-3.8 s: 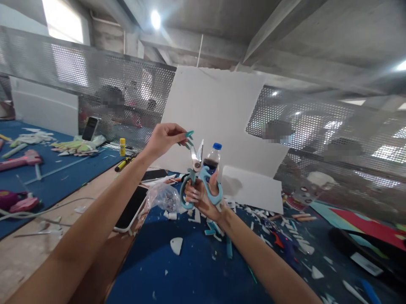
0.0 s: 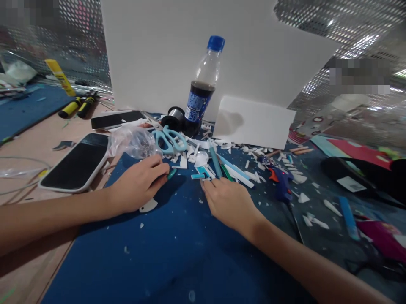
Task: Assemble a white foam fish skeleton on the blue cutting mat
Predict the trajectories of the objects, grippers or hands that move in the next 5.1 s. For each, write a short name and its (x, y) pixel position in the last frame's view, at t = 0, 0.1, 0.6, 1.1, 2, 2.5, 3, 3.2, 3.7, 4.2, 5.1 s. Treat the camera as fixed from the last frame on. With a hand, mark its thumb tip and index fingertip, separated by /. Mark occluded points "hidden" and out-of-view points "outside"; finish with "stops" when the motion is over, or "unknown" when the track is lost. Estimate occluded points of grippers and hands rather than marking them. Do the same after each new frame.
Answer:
white foam fish head: (149, 206) (149, 206) (150, 203) (158, 208) (164, 212) (164, 202) (162, 192) stops
blue hot glue gun: (281, 183) (281, 183) (281, 183) (279, 182) (283, 162) (285, 150) (243, 174) (224, 189) (234, 194) (235, 195) (230, 193)
left hand: (165, 174)/(162, 181) (165, 175)/(160, 181) (151, 201)/(132, 204) (160, 207)/(147, 201) (163, 218)/(163, 209) (157, 209)/(167, 192) (164, 199)/(174, 182) (165, 204)/(171, 184) (165, 204)/(173, 184) stops
right hand: (206, 189)/(202, 186) (204, 187)/(202, 185) (230, 160)/(228, 166) (276, 165)/(281, 178) unknown

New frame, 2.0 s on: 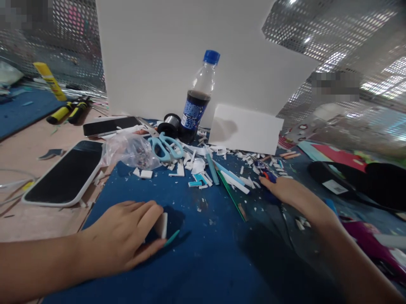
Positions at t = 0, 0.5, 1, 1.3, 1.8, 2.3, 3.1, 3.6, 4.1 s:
white foam fish head: (162, 225) (164, 215) (161, 205) (157, 208) (157, 207) (158, 205) stops
blue hot glue gun: (275, 168) (277, 156) (241, 183) (224, 198) (234, 202) (235, 203) (230, 202) (232, 202) (244, 206)
left hand: (161, 231)/(161, 220) (155, 222)/(165, 203) (162, 210)/(172, 191) (164, 216)/(169, 194) (163, 215)/(170, 193) (162, 214)/(171, 193) (162, 211)/(170, 192) (161, 211)/(170, 192) (163, 208)/(166, 194)

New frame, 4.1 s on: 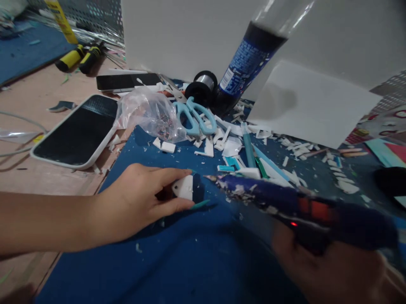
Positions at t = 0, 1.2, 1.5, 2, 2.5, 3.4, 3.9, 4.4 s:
white foam fish head: (184, 187) (174, 196) (174, 194) (175, 186) (177, 183) (182, 175) stops
blue hot glue gun: (301, 213) (325, 180) (334, 185) stops
green craft knife: (262, 168) (262, 168) (262, 168) (262, 168) (278, 179) (310, 201) (265, 213) (259, 212)
left hand: (191, 195)/(193, 177) (179, 205)/(171, 184) (180, 207)/(172, 181) (180, 202)/(170, 178) (182, 196)/(171, 175) (192, 249)/(208, 216) (188, 298)/(236, 233) outside/(246, 250)
right hand: (270, 200)/(294, 199) (320, 170)/(357, 179) (244, 189)/(239, 166) (212, 172)/(213, 158) (237, 163)/(232, 156) (299, 189)/(295, 196) (280, 219)/(292, 234) (267, 213)/(277, 229)

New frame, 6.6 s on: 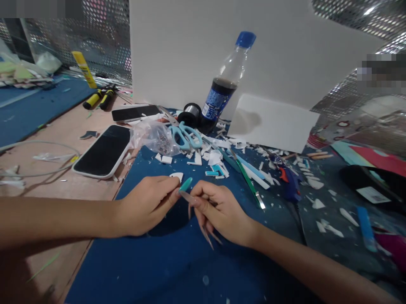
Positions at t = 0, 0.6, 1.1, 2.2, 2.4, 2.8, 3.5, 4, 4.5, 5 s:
white foam fish head: (177, 177) (177, 183) (179, 188) (181, 189) stops
left hand: (178, 184)/(169, 200) (176, 188)/(176, 168) (184, 212)/(179, 169) (183, 238)/(178, 185) (183, 241)/(181, 185) (184, 243)/(181, 187) stops
right hand: (186, 196)/(192, 208) (191, 177)/(196, 192) (185, 185)/(195, 197) (188, 187)/(195, 201) (188, 187)/(194, 201) (189, 187)/(195, 201) (191, 187)/(197, 201) stops

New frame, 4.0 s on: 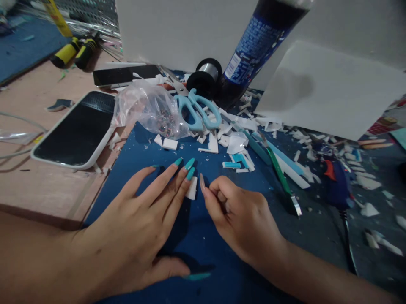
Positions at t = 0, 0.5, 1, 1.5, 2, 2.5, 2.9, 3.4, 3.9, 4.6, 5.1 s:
left hand: (191, 266)/(189, 188) (192, 263)/(191, 186) (191, 265)/(193, 187) (187, 215)/(192, 179) (183, 193)/(193, 154) (190, 195)/(203, 173) (193, 202)/(197, 181) (198, 208)/(195, 184) stops
right hand: (206, 189)/(213, 204) (204, 186)/(212, 202) (204, 188)/(212, 203) (205, 188)/(210, 202) (206, 188)/(210, 204) (207, 187)/(214, 208) (208, 188)/(212, 210) (206, 192)/(210, 212) (205, 192)/(207, 210) (205, 192)/(209, 213) (206, 192)/(210, 212)

